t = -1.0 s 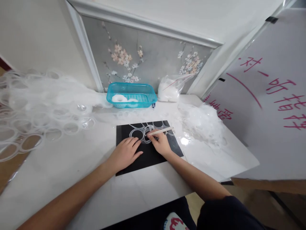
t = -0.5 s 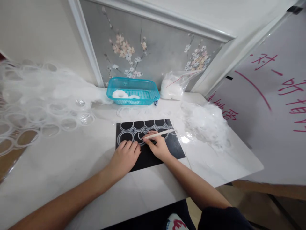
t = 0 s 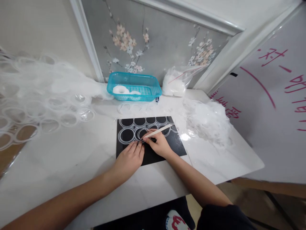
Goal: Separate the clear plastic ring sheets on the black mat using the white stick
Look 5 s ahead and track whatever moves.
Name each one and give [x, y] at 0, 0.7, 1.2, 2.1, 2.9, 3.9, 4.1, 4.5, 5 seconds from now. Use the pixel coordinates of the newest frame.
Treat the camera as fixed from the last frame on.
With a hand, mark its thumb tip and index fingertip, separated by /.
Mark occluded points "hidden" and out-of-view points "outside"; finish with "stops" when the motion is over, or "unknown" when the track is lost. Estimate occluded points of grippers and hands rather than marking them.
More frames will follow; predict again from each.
white stick with blade tip: [158, 131] [153, 151] [155, 140] [179, 99] [142, 128] [143, 137] [139, 139] [156, 116] [137, 126]
left hand: [137, 153]/[143, 146] [140, 152]/[143, 148] [143, 152]/[144, 145] [145, 157]/[142, 153] [142, 159]/[135, 150] [141, 157]/[135, 147] [142, 155]/[134, 150] [139, 155]/[133, 150] [130, 144]/[127, 139]
right hand: [144, 138]/[142, 140] [145, 143]/[139, 145] [143, 140]/[140, 141] [162, 100]/[156, 100] [131, 137]/[130, 140] [132, 140]/[129, 142] [137, 130]/[131, 132] [142, 117]/[140, 120] [129, 133]/[127, 135]

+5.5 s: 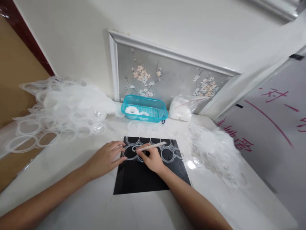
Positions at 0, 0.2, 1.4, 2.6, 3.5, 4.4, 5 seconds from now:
white stick with blade tip: [151, 147] [149, 147] [144, 159] [159, 137] [147, 158] [202, 150] [203, 154]
clear plastic ring sheet, partly stripped: [152, 146] [150, 145] [149, 146] [151, 146] [148, 148] [168, 146] [218, 113]
left hand: [125, 157]/[124, 155] [123, 164]/[124, 165] [125, 164]/[127, 162] [125, 162]/[129, 157] [127, 158]/[126, 165] [153, 136]/[151, 129] [235, 94]/[225, 93]
right hand: [137, 151]/[135, 152] [135, 153]/[133, 154] [132, 159]/[128, 161] [144, 141]/[142, 145] [136, 152]/[131, 153] [207, 147]/[202, 146] [202, 162]/[194, 161]

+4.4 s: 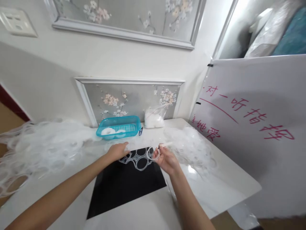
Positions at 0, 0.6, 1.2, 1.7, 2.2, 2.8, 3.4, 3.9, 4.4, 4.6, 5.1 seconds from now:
white stick with blade tip: [159, 151] [154, 153] [146, 155] [108, 121] [121, 112] [129, 118] [136, 114] [135, 109] stops
clear plastic ring sheet, partly stripped: [140, 157] [163, 118] hidden hidden hidden hidden hidden hidden hidden hidden hidden
bunch of separated plastic rings: hidden [142, 170] [132, 165] [91, 140] [107, 123] [120, 125] [117, 114] [118, 115] [123, 113] stops
left hand: [130, 152]/[128, 146] [166, 104]/[164, 104] [116, 161]/[118, 160] [96, 140]/[107, 122] [113, 117]/[115, 119] [126, 124]/[126, 125] [117, 109]/[115, 112] [118, 112]/[115, 112] [119, 116]/[122, 111] [121, 117]/[124, 110] [124, 116]/[125, 114]
right hand: [160, 147]/[160, 147] [151, 160]/[149, 162] [139, 158]/[139, 160] [93, 133]/[93, 134] [112, 121]/[113, 122] [120, 129]/[118, 136] [118, 128]/[113, 124] [121, 123]/[119, 120] [125, 117]/[124, 115] [128, 115]/[126, 113] [124, 118]/[122, 116]

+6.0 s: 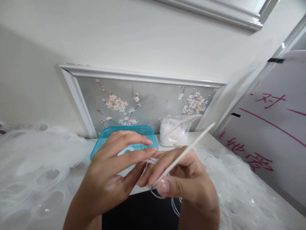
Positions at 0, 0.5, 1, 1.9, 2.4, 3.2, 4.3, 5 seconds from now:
white stick with blade tip: [184, 155] [187, 143] [203, 145] [198, 139] [225, 140] [225, 141] [153, 131] [161, 132]
bunch of separated plastic rings: [151, 162] [151, 149] [171, 150] [165, 153] [167, 154] [167, 154] [97, 133] [112, 152]
left hand: [144, 160]/[158, 155] [146, 147]/[151, 150] [141, 145]/[143, 136] [162, 165]/[156, 181] [157, 171]/[152, 177] [157, 171]/[153, 179] [100, 129]/[105, 113] [109, 152]/[111, 152]
right hand: [155, 191]/[150, 182] [181, 162]/[179, 157] [207, 141]/[200, 144] [198, 138]/[192, 139] [227, 134]/[219, 138] [232, 141]/[238, 139] [150, 129]/[151, 129] [158, 130]/[159, 129]

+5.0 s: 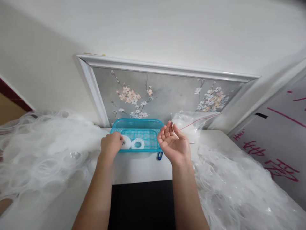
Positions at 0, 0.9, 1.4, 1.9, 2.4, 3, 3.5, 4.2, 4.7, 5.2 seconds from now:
white stick with blade tip: [174, 127] [226, 211] [227, 206] [299, 205] outside outside outside hidden hidden hidden
bunch of separated plastic rings: [123, 141] [118, 148] stops
clear plastic ring sheet, full: hidden hidden hidden [42, 189] hidden hidden outside hidden outside hidden
left hand: [121, 141]/[122, 141] [125, 143]/[122, 140] [110, 149]/[109, 143] [60, 168]/[60, 172] unknown
right hand: [171, 125]/[172, 123] [216, 213]/[226, 218] [228, 204]/[227, 209] [263, 198]/[272, 210] outside outside outside unknown

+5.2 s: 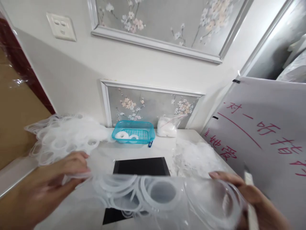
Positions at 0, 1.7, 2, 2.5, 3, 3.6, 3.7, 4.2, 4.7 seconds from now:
white stick with blade tip: [251, 201] [207, 148] [171, 154] [175, 156] [175, 157] [140, 185] [140, 186] [139, 188] outside
clear plastic ring sheet, full: [160, 195] [136, 177] [136, 176] [133, 179] [139, 171] [139, 169] stops
left hand: [92, 172]/[89, 176] [103, 180]/[106, 171] [106, 162]/[106, 154] [112, 144]/[113, 143] [117, 165]/[119, 156] [116, 208]/[120, 192] [113, 209]/[117, 204] [110, 213]/[120, 210] [115, 218]/[120, 214]
right hand: [216, 189]/[223, 205] [208, 147]/[206, 147] [169, 150]/[172, 149] [167, 147]/[174, 152] [171, 150]/[173, 154] [125, 190]/[125, 193] [126, 194]/[126, 199] [125, 198]/[125, 202] [124, 204]/[121, 207]

